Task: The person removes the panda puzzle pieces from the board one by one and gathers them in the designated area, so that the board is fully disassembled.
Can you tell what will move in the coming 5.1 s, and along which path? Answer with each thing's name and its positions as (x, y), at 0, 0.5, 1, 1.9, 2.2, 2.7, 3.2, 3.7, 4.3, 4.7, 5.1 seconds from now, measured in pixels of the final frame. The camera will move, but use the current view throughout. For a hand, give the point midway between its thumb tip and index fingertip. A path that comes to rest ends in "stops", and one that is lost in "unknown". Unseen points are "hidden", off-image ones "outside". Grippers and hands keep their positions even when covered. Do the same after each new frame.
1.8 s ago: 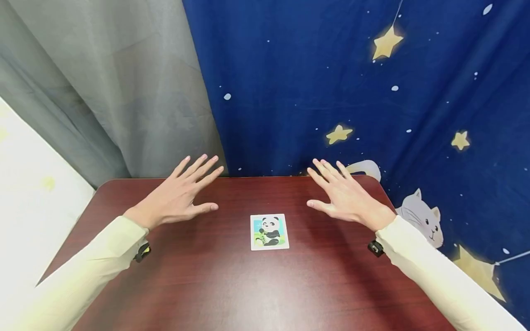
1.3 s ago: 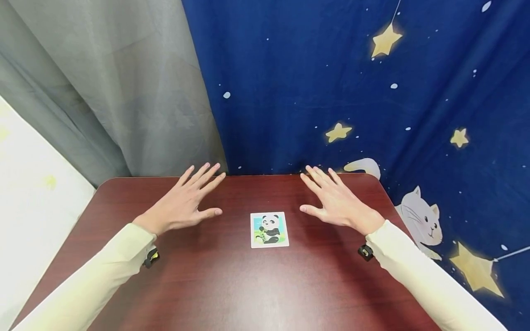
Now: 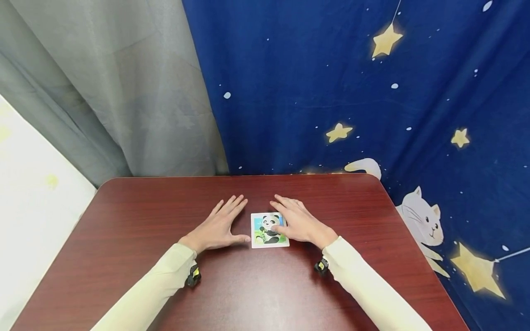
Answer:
light blue corner puzzle piece: (258, 222) (258, 222) (258, 222) (258, 222) (258, 222) (258, 222) (258, 222) (258, 222) (258, 220) (258, 220) (267, 213)
left hand: (244, 219) (251, 226) stops
right hand: (267, 216) (258, 221) (255, 223) (253, 223) (253, 227) (252, 223) (253, 224) (253, 223) (254, 221) (253, 216) (262, 209)

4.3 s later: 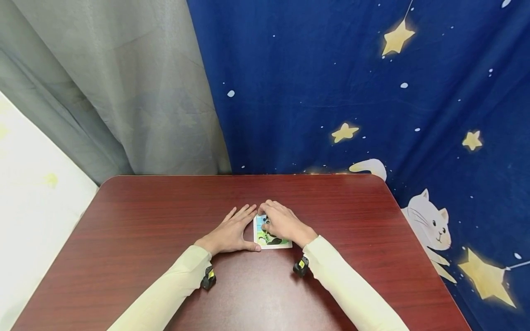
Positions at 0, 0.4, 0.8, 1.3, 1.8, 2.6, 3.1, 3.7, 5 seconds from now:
light blue corner puzzle piece: (261, 221) (260, 221) (270, 214) (293, 210) (297, 212) stops
right hand: (257, 222) (256, 217) (265, 210) (290, 207) (293, 208) (292, 203) (278, 211) (270, 220) (268, 221)

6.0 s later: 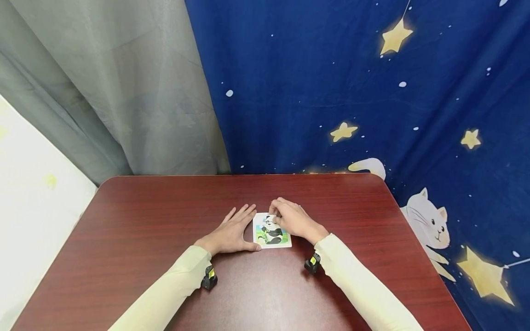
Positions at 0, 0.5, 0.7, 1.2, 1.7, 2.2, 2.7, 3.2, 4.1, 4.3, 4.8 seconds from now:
puzzle piece with panda face: (270, 220) (270, 221) (270, 220) (271, 218) (282, 213) (297, 211) (310, 208) stops
right hand: (267, 218) (266, 222) (267, 222) (266, 218) (278, 212) (294, 209) (307, 206) (309, 209) (302, 194) (295, 193) (280, 213)

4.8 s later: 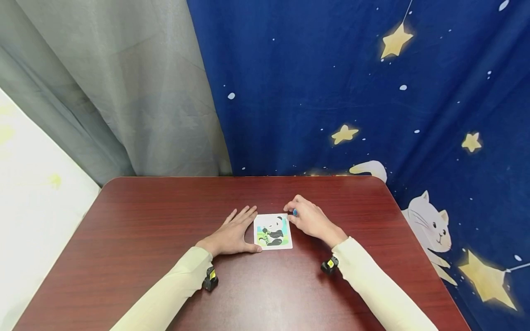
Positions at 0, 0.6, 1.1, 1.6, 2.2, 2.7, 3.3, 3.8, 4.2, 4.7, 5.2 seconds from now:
blue corner puzzle piece with panda ear: (282, 222) (282, 222) (282, 222) (283, 221) (282, 219) (287, 214) (311, 211) (326, 213) stops
right hand: (281, 215) (277, 222) (275, 224) (275, 223) (274, 221) (279, 213) (306, 209) (320, 210) (319, 209) (320, 209) (296, 208)

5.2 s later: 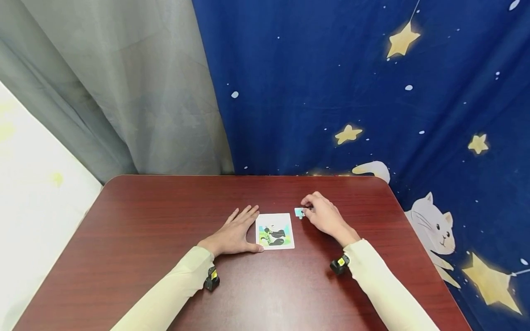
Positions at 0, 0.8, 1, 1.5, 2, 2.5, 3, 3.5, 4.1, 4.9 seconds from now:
blue and green puzzle piece with bamboo: (264, 231) (264, 231) (264, 231) (264, 231) (264, 233) (264, 232) (266, 229) (271, 224) (298, 224) (303, 229)
right hand: (298, 208) (264, 227) (263, 231) (262, 233) (262, 235) (263, 234) (263, 233) (266, 225) (295, 221) (297, 222)

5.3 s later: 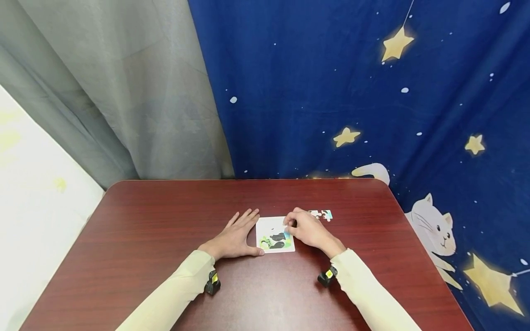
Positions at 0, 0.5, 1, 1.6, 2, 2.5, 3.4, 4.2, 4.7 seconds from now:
black and white puzzle piece with panda chest: (275, 234) (275, 234) (275, 234) (275, 231) (276, 232) (284, 230) (320, 230) hidden hidden
right hand: (281, 229) (270, 233) (270, 233) (270, 232) (270, 228) (280, 222) (317, 223) (295, 226) (283, 233)

